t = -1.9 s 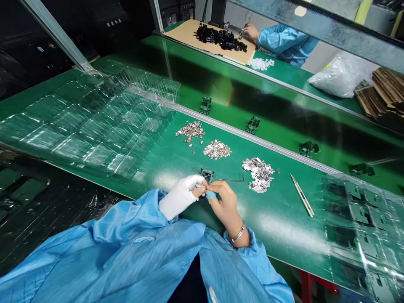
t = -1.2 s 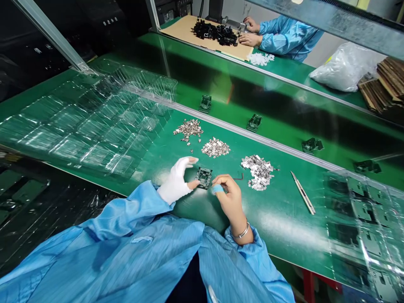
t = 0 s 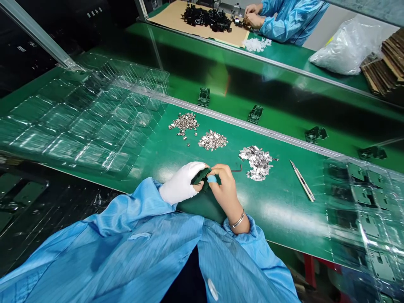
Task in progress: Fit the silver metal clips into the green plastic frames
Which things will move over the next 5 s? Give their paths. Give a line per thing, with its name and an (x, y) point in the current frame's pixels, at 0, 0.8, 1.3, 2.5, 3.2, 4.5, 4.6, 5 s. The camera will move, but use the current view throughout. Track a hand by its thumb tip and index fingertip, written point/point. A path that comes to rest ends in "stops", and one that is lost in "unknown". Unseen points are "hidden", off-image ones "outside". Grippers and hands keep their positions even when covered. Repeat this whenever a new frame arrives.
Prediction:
black L-shaped hex key: (234, 171) (234, 171) (234, 171) (234, 171) (234, 171) (211, 169) (210, 169) (210, 173)
left hand: (202, 180)/(209, 169) (202, 177)/(203, 163) (191, 164)/(193, 155) (202, 177)/(206, 164) (199, 171)/(200, 173) (193, 179)/(197, 163) stops
right hand: (213, 179)/(208, 177) (218, 172)/(216, 166) (216, 152)/(212, 152) (214, 172)/(209, 171) (208, 176)/(203, 174) (219, 176)/(212, 173) (219, 175)/(213, 173) (219, 180)/(212, 178)

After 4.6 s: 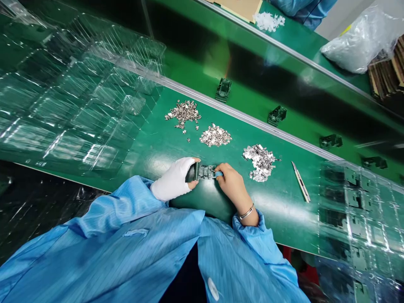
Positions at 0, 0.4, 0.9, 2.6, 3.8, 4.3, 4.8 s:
green plastic frame: (202, 173) (201, 173) (201, 174) hidden (208, 185) stops
black L-shaped hex key: (215, 172) (214, 175) (214, 177) (238, 178) stops
right hand: (222, 175)/(215, 173) (221, 180)/(214, 178) (220, 180)/(214, 178) (259, 175)/(259, 170) (252, 168)/(250, 164) unknown

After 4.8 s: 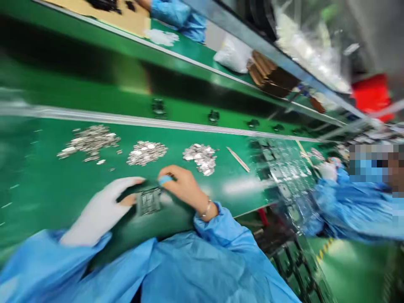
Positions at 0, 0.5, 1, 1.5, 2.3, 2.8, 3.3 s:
green plastic frame: (149, 201) (149, 201) (149, 201) (149, 201) (155, 182) (80, 87) (77, 95)
left hand: (135, 190)/(142, 181) (144, 195)/(154, 188) (144, 194)/(154, 188) (151, 189)/(151, 182) (159, 192)/(154, 173) (88, 92)/(66, 82) (84, 102)/(69, 94)
right hand: (162, 181)/(156, 180) (159, 193)/(153, 194) (160, 193)/(154, 194) (158, 192)/(153, 186) (166, 184)/(165, 168) (171, 189)/(164, 173) (171, 189)/(163, 179)

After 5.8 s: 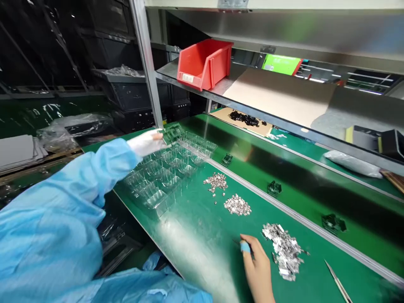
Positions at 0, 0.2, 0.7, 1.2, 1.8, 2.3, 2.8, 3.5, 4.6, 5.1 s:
green plastic frame: hidden (209, 211) (229, 247) (235, 245) (235, 245) (235, 245) (235, 245) (230, 241) (232, 248) (233, 249)
right hand: (244, 245)/(239, 238) (229, 248)/(231, 226) (223, 254)/(224, 229) (234, 253)/(232, 231) (237, 249)/(235, 231) (241, 251)/(238, 231) (232, 262)/(226, 252) (242, 248)/(240, 249) stops

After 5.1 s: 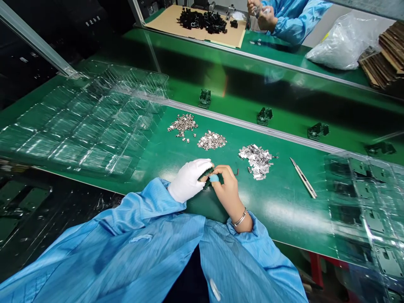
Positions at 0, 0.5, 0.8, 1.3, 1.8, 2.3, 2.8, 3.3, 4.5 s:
green plastic frame: (206, 178) (210, 176) (202, 178) (198, 180) (196, 181) (197, 181) (197, 181) (197, 181) (199, 178)
left hand: (205, 174)/(213, 166) (210, 180)/(212, 168) (203, 176)/(207, 169) (198, 173)/(201, 172) (197, 174)/(202, 173) (193, 168)/(197, 162) (193, 163)/(197, 160) (206, 166)/(203, 173) (201, 183)/(203, 169)
right hand: (216, 177)/(213, 175) (217, 176)/(214, 172) (212, 180)/(205, 172) (207, 178)/(200, 173) (205, 179)/(198, 174) (225, 150)/(220, 147) (229, 154)/(224, 152) (208, 169)/(202, 169) (213, 177)/(207, 175)

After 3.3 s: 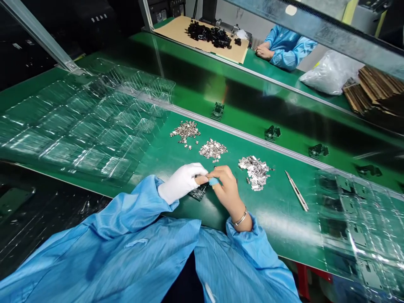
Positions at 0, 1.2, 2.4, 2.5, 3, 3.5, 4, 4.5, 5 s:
green plastic frame: (199, 191) (200, 186) (199, 182) (198, 183) (198, 182) (197, 182) (201, 175) (196, 177) (195, 174)
black L-shaped hex key: (232, 182) (232, 182) (214, 180) (214, 181) (212, 185) (210, 187) (217, 186) (224, 184) hidden
left hand: (211, 176)/(206, 182) (202, 192)/(205, 178) (195, 189)/(199, 171) (194, 190)/(198, 172) (192, 190)/(197, 174) (192, 190)/(197, 174) (198, 188)/(198, 165) (194, 185)/(195, 167) (218, 188)/(220, 188)
right hand: (212, 179)/(206, 179) (214, 186)/(208, 184) (221, 182)/(215, 179) (222, 183)/(217, 181) (215, 187)/(210, 184) (215, 190)/(209, 188) (207, 183)/(205, 181) (251, 185)/(249, 183) (225, 192)/(223, 190)

